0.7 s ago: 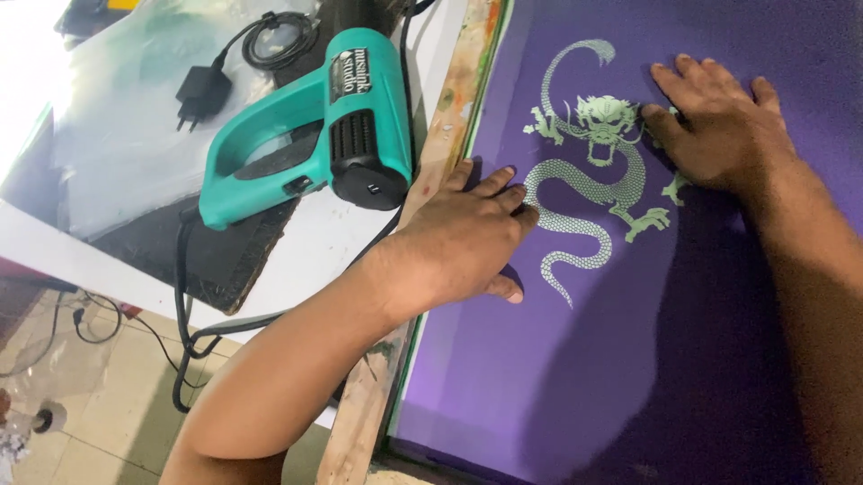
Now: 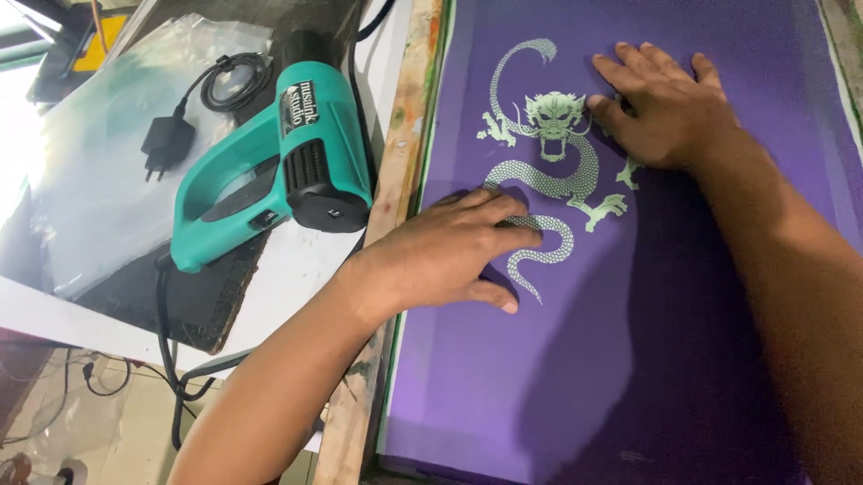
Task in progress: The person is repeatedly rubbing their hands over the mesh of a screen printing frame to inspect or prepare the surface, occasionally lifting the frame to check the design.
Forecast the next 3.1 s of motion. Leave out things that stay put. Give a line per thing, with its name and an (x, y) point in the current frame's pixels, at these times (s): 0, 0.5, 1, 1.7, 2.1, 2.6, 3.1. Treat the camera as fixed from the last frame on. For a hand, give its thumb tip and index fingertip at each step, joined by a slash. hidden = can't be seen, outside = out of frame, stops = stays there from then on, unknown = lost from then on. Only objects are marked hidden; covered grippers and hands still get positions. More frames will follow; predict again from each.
left hand: (509, 313)/(539, 241) (520, 283)/(540, 237) (523, 326)/(540, 213) (511, 334)/(544, 217) (511, 297)/(538, 217) (508, 318)/(537, 211) (506, 337)/(532, 208)
right hand: (590, 97)/(594, 57) (589, 98)/(593, 56) (589, 100)/(594, 58) (587, 97)/(599, 58) (560, 263)/(580, 177) (526, 339)/(534, 220) (519, 341)/(538, 217)

